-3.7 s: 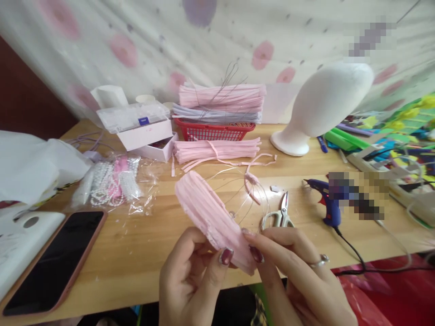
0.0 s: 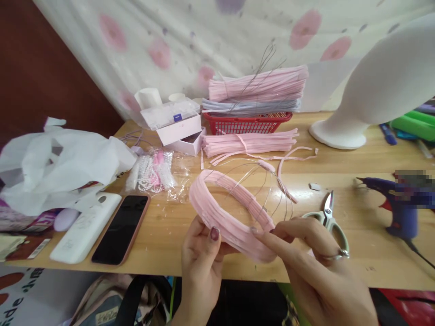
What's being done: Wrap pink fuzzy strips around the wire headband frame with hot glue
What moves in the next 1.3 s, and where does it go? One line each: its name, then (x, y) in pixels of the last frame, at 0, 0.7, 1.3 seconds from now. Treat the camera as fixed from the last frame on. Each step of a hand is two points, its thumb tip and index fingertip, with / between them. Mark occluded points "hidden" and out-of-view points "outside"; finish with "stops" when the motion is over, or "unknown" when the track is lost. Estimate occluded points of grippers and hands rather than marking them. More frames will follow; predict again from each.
pink fuzzy wire headband frame: (232, 214) (257, 223) (243, 211)
left hand: (219, 225)/(225, 214) (264, 250)/(262, 239) (226, 224)/(221, 218)
right hand: (288, 246)/(256, 237) (307, 249)/(284, 244) (368, 230)/(373, 238)

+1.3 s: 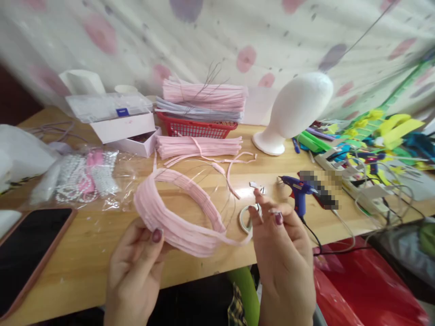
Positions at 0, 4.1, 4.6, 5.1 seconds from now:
pink fuzzy wire headband frame: (182, 210) (178, 181) (181, 186) (179, 187)
blue hot glue gun: (298, 190) (319, 189) (256, 253) (245, 250)
left hand: (164, 225)/(163, 220) (162, 217)/(155, 207) (165, 218)/(166, 205) (166, 217)/(171, 209)
right hand: (269, 212)/(272, 218) (304, 191)/(305, 197) (252, 287)/(246, 258) (234, 281)/(236, 256)

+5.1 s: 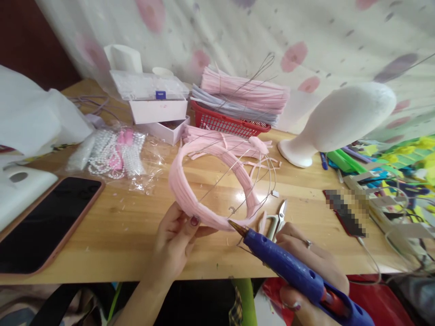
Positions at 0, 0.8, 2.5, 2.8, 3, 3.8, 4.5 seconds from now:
blue hot glue gun: (299, 273) (303, 274) hidden (309, 265) (310, 264) (322, 222) (325, 227)
left hand: (200, 213)/(201, 205) (200, 213)/(201, 205) (196, 211)/(187, 194) stops
right hand: (287, 307)/(272, 272) (284, 305)/(262, 262) unknown

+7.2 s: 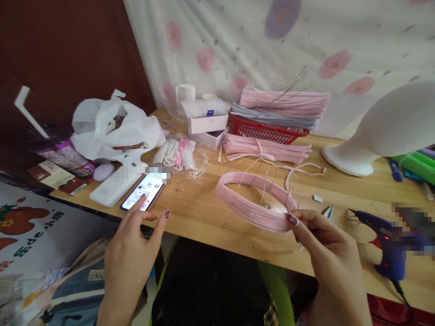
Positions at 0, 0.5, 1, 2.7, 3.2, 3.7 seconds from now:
left hand: (165, 213)/(158, 221) (176, 198)/(170, 206) (178, 197)/(173, 204) unknown

